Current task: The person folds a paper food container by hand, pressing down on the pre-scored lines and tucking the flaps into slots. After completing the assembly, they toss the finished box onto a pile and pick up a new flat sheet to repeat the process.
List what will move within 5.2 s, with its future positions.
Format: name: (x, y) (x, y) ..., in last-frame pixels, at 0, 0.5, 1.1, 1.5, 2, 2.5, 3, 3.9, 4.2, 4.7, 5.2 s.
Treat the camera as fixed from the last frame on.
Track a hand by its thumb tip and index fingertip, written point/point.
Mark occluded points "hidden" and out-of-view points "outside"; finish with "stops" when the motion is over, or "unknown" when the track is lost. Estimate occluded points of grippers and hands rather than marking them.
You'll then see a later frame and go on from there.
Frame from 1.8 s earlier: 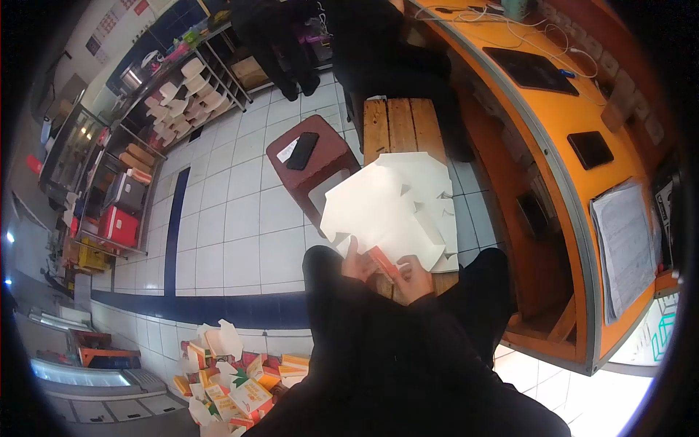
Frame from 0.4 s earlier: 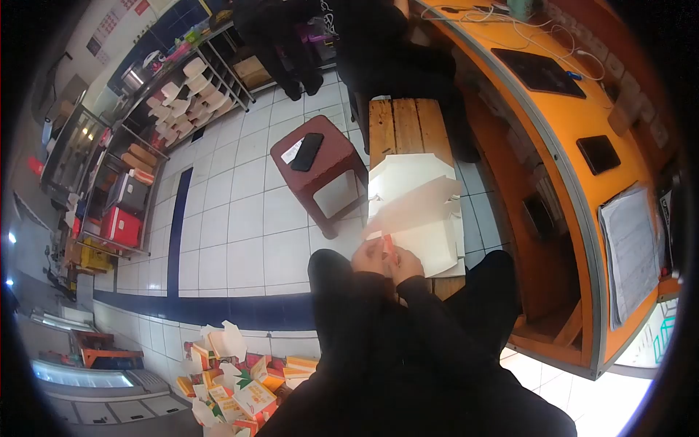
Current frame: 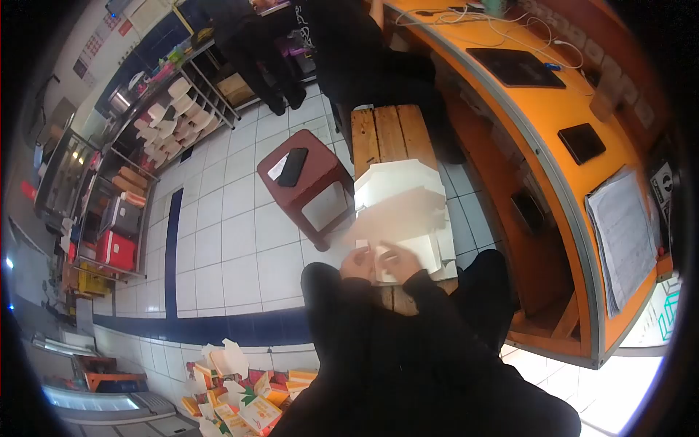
paper food box: (393, 233) (389, 234) (390, 243) (380, 246) outside hidden hidden hidden hidden hidden hidden
paper food box: (395, 181) (395, 181) (395, 181) (395, 181) (395, 181) (395, 181) (405, 223) stops
left hand: (372, 249)/(365, 246) (431, 244)/(420, 245) (417, 239)/(415, 244) (344, 263)/(338, 258) (197, 427)/(200, 433) (347, 256)/(336, 249) (376, 258)/(363, 244) (381, 266)/(383, 241) (385, 254)/(388, 235) (422, 234)/(422, 235) (432, 245)/(430, 237)
right hand: (382, 257)/(381, 242) (432, 218)/(436, 221) (425, 241)/(431, 243) (454, 242)/(454, 236) (441, 236)/(441, 236) (444, 249)/(459, 234) (444, 249)/(458, 234) (440, 262)/(432, 245) (444, 260)/(435, 245) (445, 262)/(468, 240) (441, 258)/(444, 255)

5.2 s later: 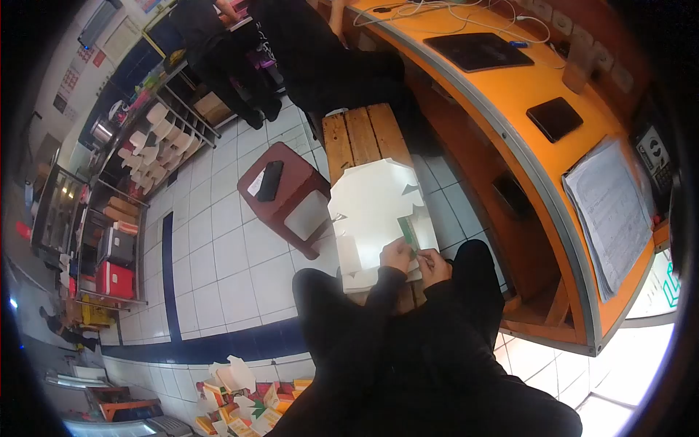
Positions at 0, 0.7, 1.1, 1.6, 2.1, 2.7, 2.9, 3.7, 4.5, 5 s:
paper food box: (379, 221) (375, 218) (360, 233) (353, 233) (354, 229) (368, 224) (371, 226) (378, 225) (389, 235) (388, 232)
left hand: (409, 242)/(407, 235) (324, 244)/(324, 240) (343, 257)/(354, 250) (351, 253)/(351, 250) (361, 250)/(357, 248) (374, 256)/(371, 255) (343, 248)/(355, 246) (347, 252)/(350, 253) (359, 253)/(356, 252) (363, 252)/(359, 253)
right hand: (418, 254)/(421, 251) (424, 245)/(424, 243) (421, 248)/(423, 246) (390, 275)/(389, 259) (383, 277)/(390, 278) (384, 275)/(389, 274) (382, 275)/(386, 273) (367, 264)/(369, 259) (370, 264)/(369, 252) (360, 260)/(361, 249)

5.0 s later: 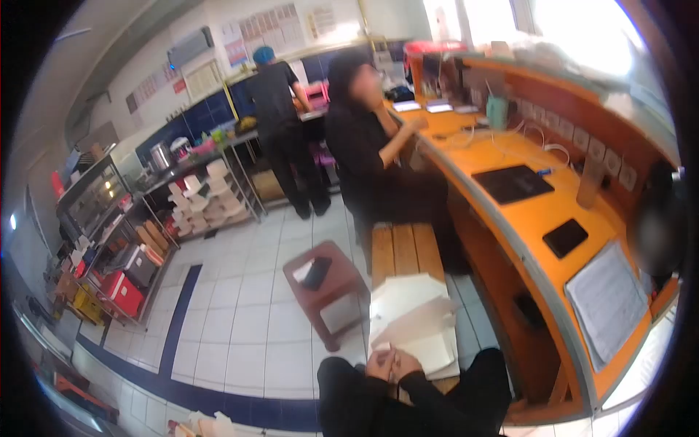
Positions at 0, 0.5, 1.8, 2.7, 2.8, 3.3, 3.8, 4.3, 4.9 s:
paper food box: (415, 336) (412, 335) (408, 331) (422, 338) (418, 338) (413, 341) (335, 320) hidden hidden
left hand: (394, 347)/(388, 349) (388, 349)/(384, 347) (430, 342)/(422, 340) (432, 345)/(431, 349) (430, 345)/(429, 349) (412, 342)/(406, 341) (315, 340)/(312, 338) outside (374, 342)/(361, 333)
right hand: (390, 354)/(392, 345) (386, 363)/(390, 347) (447, 323)/(452, 318) (449, 329)/(453, 331) (439, 332)/(444, 334) (438, 339)/(442, 340) (457, 353)/(458, 350) (448, 346)/(448, 343) (452, 349)/(463, 336)

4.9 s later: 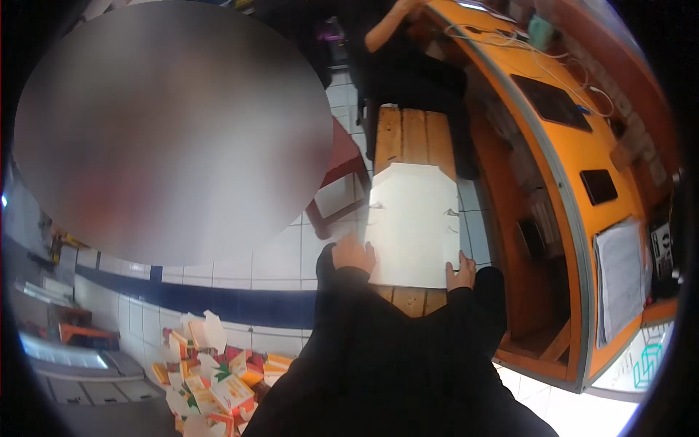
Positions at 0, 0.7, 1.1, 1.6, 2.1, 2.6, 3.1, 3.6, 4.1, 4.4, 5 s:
paper food box: (413, 226) (415, 231) (415, 226) (410, 229) (412, 230) (414, 226) (415, 226) (414, 226) (415, 225) (419, 221) (398, 232)
left hand: (368, 240)/(354, 227) (380, 251)/(377, 236) (381, 257)/(375, 230) (382, 266)/(381, 245) (393, 261)/(395, 240) (434, 245)/(437, 246) (442, 254)/(438, 248) (441, 261)/(437, 253) (440, 261)/(444, 248) (370, 228)/(364, 223) (391, 247)/(391, 243)
right hand: (450, 262)/(464, 249) (461, 256)/(466, 247) (449, 260)/(462, 245) (449, 265)/(449, 243) (448, 273)/(440, 253) (450, 279)/(469, 259) (447, 276)/(451, 269) (450, 271)/(454, 268) (448, 268)/(454, 262) (454, 269)/(455, 263) (453, 266)/(462, 256)

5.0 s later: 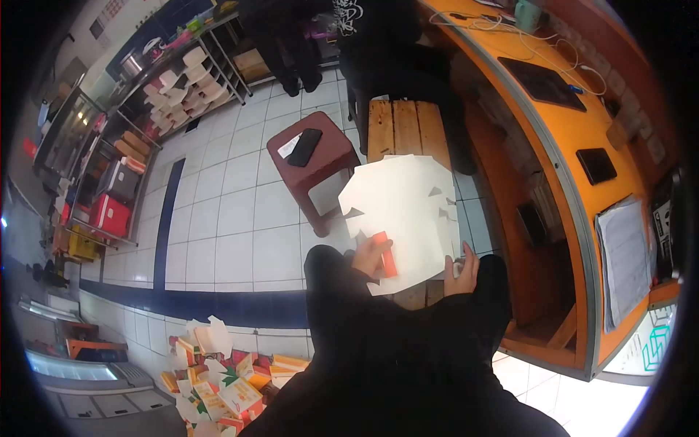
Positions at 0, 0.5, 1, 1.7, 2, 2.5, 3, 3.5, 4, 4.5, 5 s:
paper food box: (395, 224) (383, 213) (401, 217) (408, 224) (409, 226) (416, 236) (413, 230) (405, 235) (399, 238) (300, 219) outside
left hand: (389, 240)/(389, 236) (387, 235)/(384, 232) (400, 241)/(399, 238) (374, 235)/(373, 237) (376, 239)/(376, 242) (387, 243)/(383, 243) (387, 238)/(379, 235) (437, 245)/(432, 248) (429, 241)/(422, 243) (271, 253)/(263, 249) (231, 382)/(230, 389)
right hand: (453, 255)/(462, 244) (405, 267)/(412, 269) (407, 264)/(413, 263) (389, 262)/(391, 255) (388, 259)/(390, 249) (383, 252)/(387, 241) (463, 215)/(469, 210) (445, 235)/(448, 241) (437, 246)/(443, 248) (458, 242)/(458, 240) (441, 234)/(441, 241)

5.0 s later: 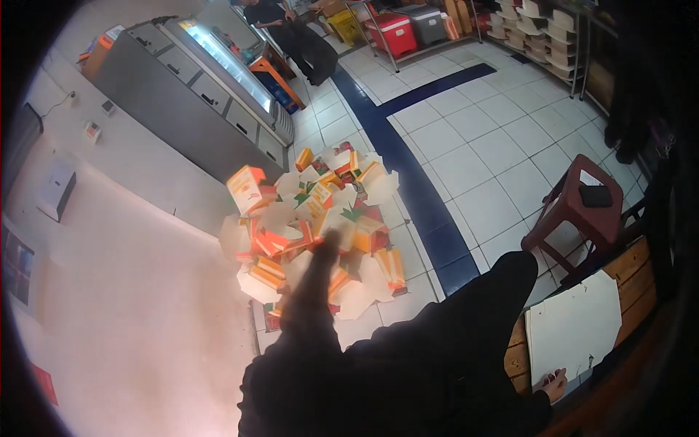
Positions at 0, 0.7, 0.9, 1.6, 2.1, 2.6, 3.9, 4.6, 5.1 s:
paper food box: (573, 328) (574, 331) (574, 328) (576, 331) (580, 331) (579, 331) (579, 332) (575, 317) (573, 305)
left hand: (358, 220)/(350, 221) (554, 307)/(562, 283) (546, 314)/(554, 291) (560, 308)/(563, 297) (544, 328)/(562, 322) (569, 360)/(564, 352) (559, 368)/(565, 365) (567, 319)/(562, 319) (563, 310)/(558, 307)
right hand: (566, 367)/(559, 369) (556, 377)/(562, 385) (556, 377)/(563, 384) (562, 386)/(563, 388) (547, 380)/(561, 369) (548, 382)/(559, 368) (554, 370)/(558, 373) (556, 378)/(560, 376) (528, 345)/(538, 342)

